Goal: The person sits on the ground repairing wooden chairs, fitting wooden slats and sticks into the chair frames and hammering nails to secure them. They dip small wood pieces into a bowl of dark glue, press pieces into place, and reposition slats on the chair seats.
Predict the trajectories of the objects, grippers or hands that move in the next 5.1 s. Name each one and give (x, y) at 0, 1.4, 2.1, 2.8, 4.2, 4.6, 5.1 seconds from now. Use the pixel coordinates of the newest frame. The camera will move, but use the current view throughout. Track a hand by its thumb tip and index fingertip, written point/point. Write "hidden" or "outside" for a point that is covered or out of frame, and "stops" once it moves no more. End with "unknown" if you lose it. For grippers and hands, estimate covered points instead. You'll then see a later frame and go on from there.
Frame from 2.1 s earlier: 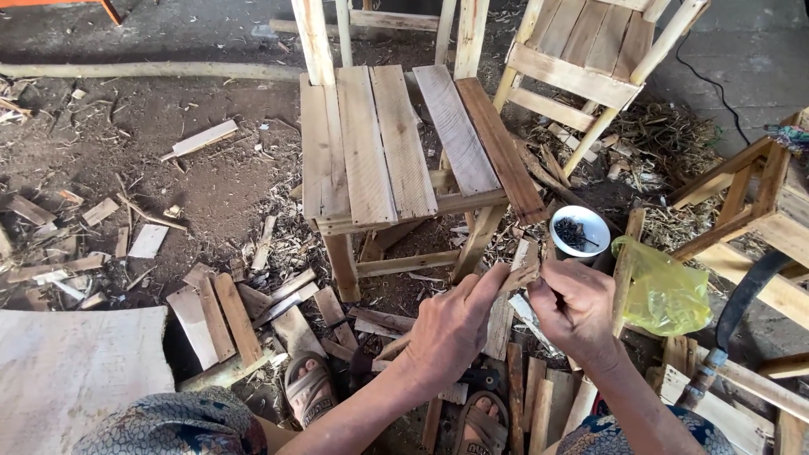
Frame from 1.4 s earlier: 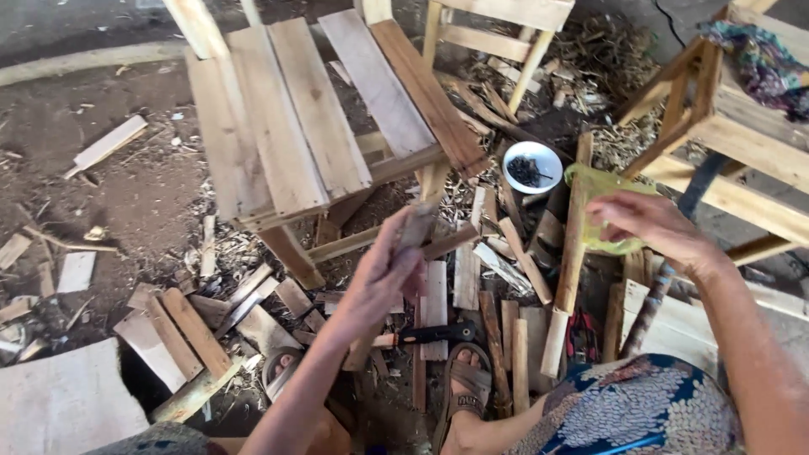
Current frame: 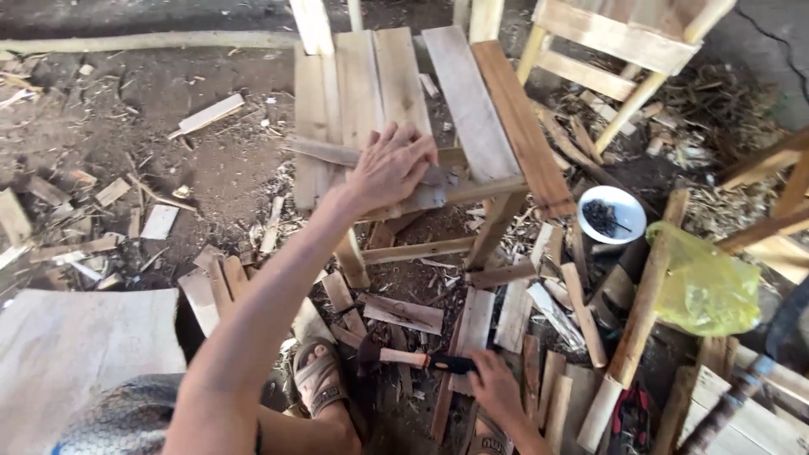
claw hammer with black grip: (427, 361) (649, 326) (571, 300) (524, 223) (525, 226) (530, 231) (524, 205)
narrow wooden strip: (367, 161) (361, 150) (382, 131) (357, 124) (357, 136) (359, 136) (348, 121)
left hand: (424, 155)/(427, 157) (421, 169)/(428, 160) (423, 161)/(438, 160) (409, 163)/(417, 161) (407, 159)/(411, 161) (405, 159)/(408, 161) (398, 163)/(413, 156)
right hand: (473, 372)/(469, 351) (643, 310)/(625, 318) (569, 233)/(564, 231) (502, 193)/(502, 189) (468, 187)/(476, 184) (473, 185)/(483, 187) (503, 170)/(512, 150)

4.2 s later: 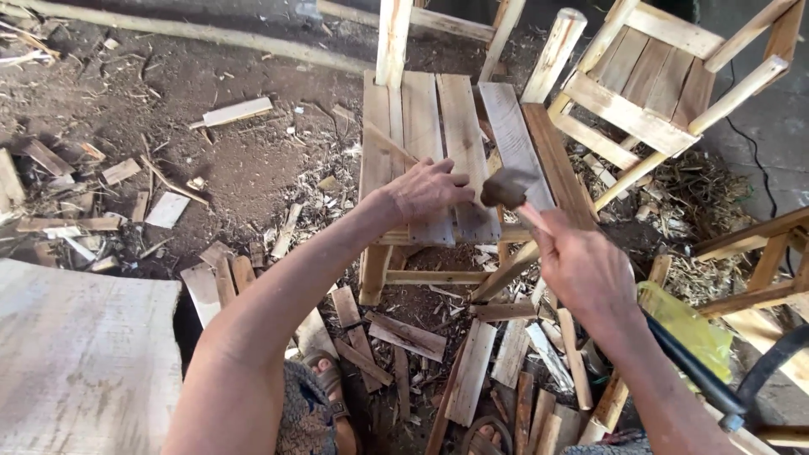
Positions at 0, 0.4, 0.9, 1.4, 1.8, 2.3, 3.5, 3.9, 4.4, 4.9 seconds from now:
claw hammer with black grip: (594, 272) (602, 277) (605, 254) (680, 299) (689, 304) (647, 298) (615, 290) (607, 286) (617, 288) (625, 290)
narrow wooden strip: (417, 164) (420, 165) (412, 149) (491, 188) (559, 207) (431, 187) (435, 187) stops
left hand: (460, 192)/(462, 195) (459, 192)/(460, 195) (449, 195)/(467, 191) (542, 195)/(588, 186) (577, 210)/(629, 173) (492, 217)/(513, 208) (491, 214)/(504, 200) stops
right hand: (535, 229)/(537, 227) (542, 229)/(545, 231) (574, 220)/(580, 204) (664, 258)/(670, 264) (674, 261)/(668, 264) (624, 255)/(619, 260) (585, 253)/(583, 257) (584, 247)/(589, 255) (588, 241)/(587, 250) (594, 253)/(592, 261)

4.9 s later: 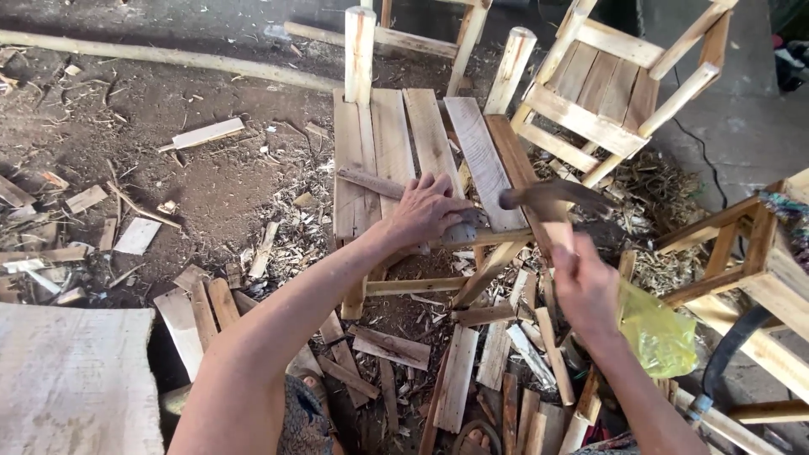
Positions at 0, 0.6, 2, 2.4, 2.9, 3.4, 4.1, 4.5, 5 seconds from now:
claw hammer with black grip: (582, 281) (565, 348) (493, 417) (493, 412) (501, 374) (550, 332) (549, 159) (510, 136) (528, 151)
narrow wooden strip: (408, 195) (453, 209) (421, 239) (425, 230) (417, 222) (412, 193) stops
left hand: (460, 219)/(472, 204) (492, 207)/(523, 150) (477, 218)/(496, 195) (478, 223)/(485, 202) (465, 227)/(473, 215) (460, 216)/(478, 211) (474, 218)/(482, 207) (475, 221)/(479, 213) (475, 197)/(463, 196)
right hand: (552, 249)/(551, 257) (535, 316)/(521, 320) (486, 412)/(476, 413) (495, 393)/(477, 392) (485, 372)/(484, 386) (536, 335)/(538, 336) (522, 144)/(541, 183) (482, 128)/(503, 162) (504, 135)/(513, 180)

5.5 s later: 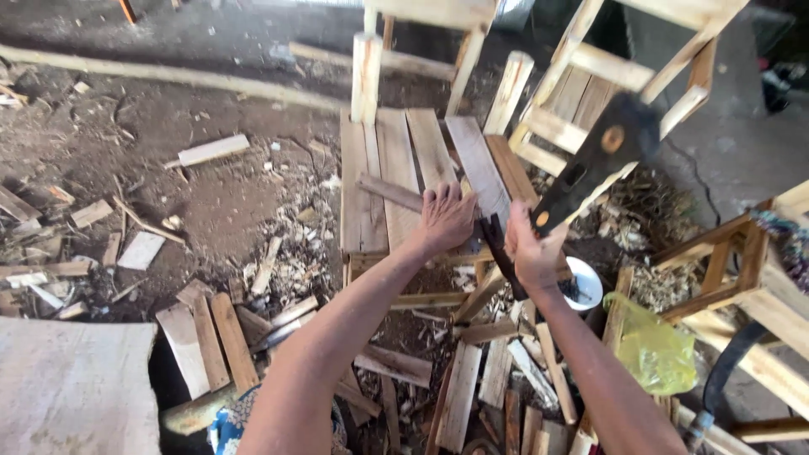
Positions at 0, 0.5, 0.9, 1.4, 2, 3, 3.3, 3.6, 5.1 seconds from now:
claw hammer with black grip: (551, 212) (666, 203) (768, 245) (779, 364) (740, 347) (618, 337) (633, 310) (634, 303) (573, 348)
narrow wooden strip: (420, 202) (465, 267) (522, 304) (539, 396) (507, 307) (458, 215) (461, 226) (455, 225) (484, 294)
left hand: (478, 209)/(467, 208) (497, 241)/(494, 245) (537, 298)/(545, 311) (527, 346)/(551, 371) (529, 316)/(525, 332) (460, 191)/(453, 196) (464, 201)/(460, 203) (461, 198)/(457, 202) (436, 245)/(433, 249)
right hand: (521, 192)/(517, 238) (636, 177)/(615, 226) (746, 204)/(710, 255) (741, 312)/(709, 359) (713, 314)/(701, 359) (594, 327)/(590, 332) (622, 298)/(614, 307) (616, 294)/(603, 299) (551, 339)/(518, 353)

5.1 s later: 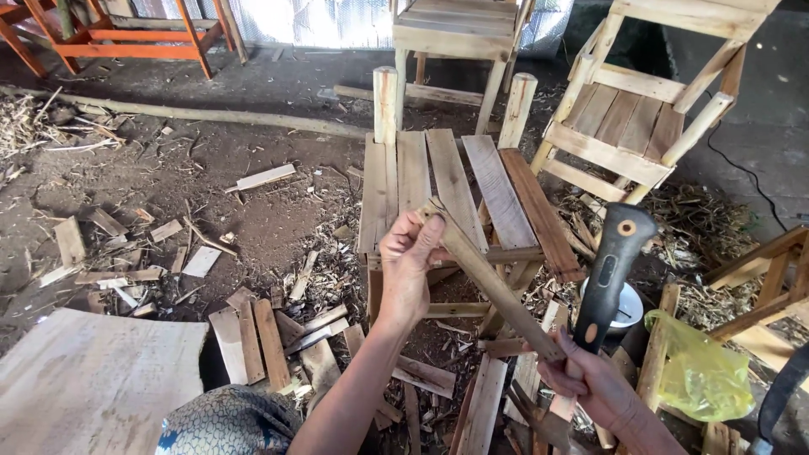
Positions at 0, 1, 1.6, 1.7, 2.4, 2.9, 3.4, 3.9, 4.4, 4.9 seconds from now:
claw hammer with black grip: (585, 341) (567, 289) (553, 293) (574, 281) (563, 288) (528, 304) (564, 286) (678, 329) (680, 314) (675, 343)
narrow wooden strip: (490, 281) (473, 361) (476, 366) (477, 368) (467, 366) (477, 374) (473, 357) (419, 215) (423, 227) (418, 225)
left hand: (437, 226)/(436, 231) (509, 299)/(516, 284) (520, 308)/(525, 291) (520, 307)/(525, 291) (502, 296)/(508, 293) (488, 291)/(492, 285) (491, 277)/(492, 275) (501, 221)/(486, 206) (494, 227)/(486, 208) (493, 221)/(484, 206)
right hand: (563, 332)/(532, 347) (506, 288)/(518, 268) (528, 272)/(528, 278) (539, 265)/(531, 268) (507, 279)/(511, 267) (494, 289)/(495, 288) (524, 279)/(527, 277) (643, 315)/(645, 316) (663, 304)/(660, 312) (649, 331)/(647, 328)

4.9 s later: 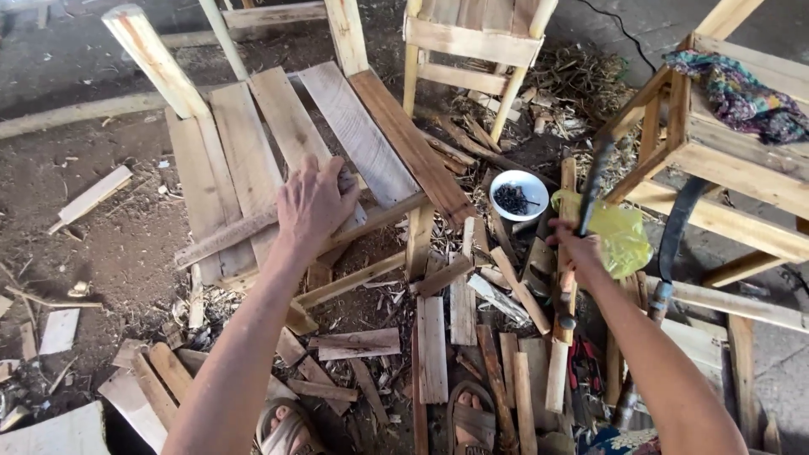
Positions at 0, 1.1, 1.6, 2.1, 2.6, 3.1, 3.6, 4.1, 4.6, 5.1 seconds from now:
claw hammer with black grip: (579, 234) (463, 354) stops
narrow wooden strip: (263, 221) (258, 226) (268, 210) (259, 222) (259, 217) (398, 323) (497, 219) (493, 214) (498, 203) (514, 200)
light wooden seat slat: (302, 144) (302, 144) (302, 144) (292, 152) (282, 153) (253, 178) (289, 159) (289, 159) (285, 161) (282, 158)
left hand: (353, 181)/(339, 166) (343, 185)/(329, 168) (352, 175)/(337, 161) (340, 180)/(326, 163) (337, 181)/(318, 176) (407, 242)/(411, 242) (342, 180)/(332, 154) (333, 179)/(328, 154) (358, 245)/(355, 197) (360, 239)/(353, 199)
right hand: (555, 228)/(553, 224) (504, 256)/(510, 250) (503, 255)/(504, 255) (511, 257)/(513, 259) (527, 205)/(527, 194) (397, 358)/(381, 315) (470, 230)/(469, 225) (469, 221)/(465, 217) (473, 211)/(470, 205) (487, 207)/(487, 196)

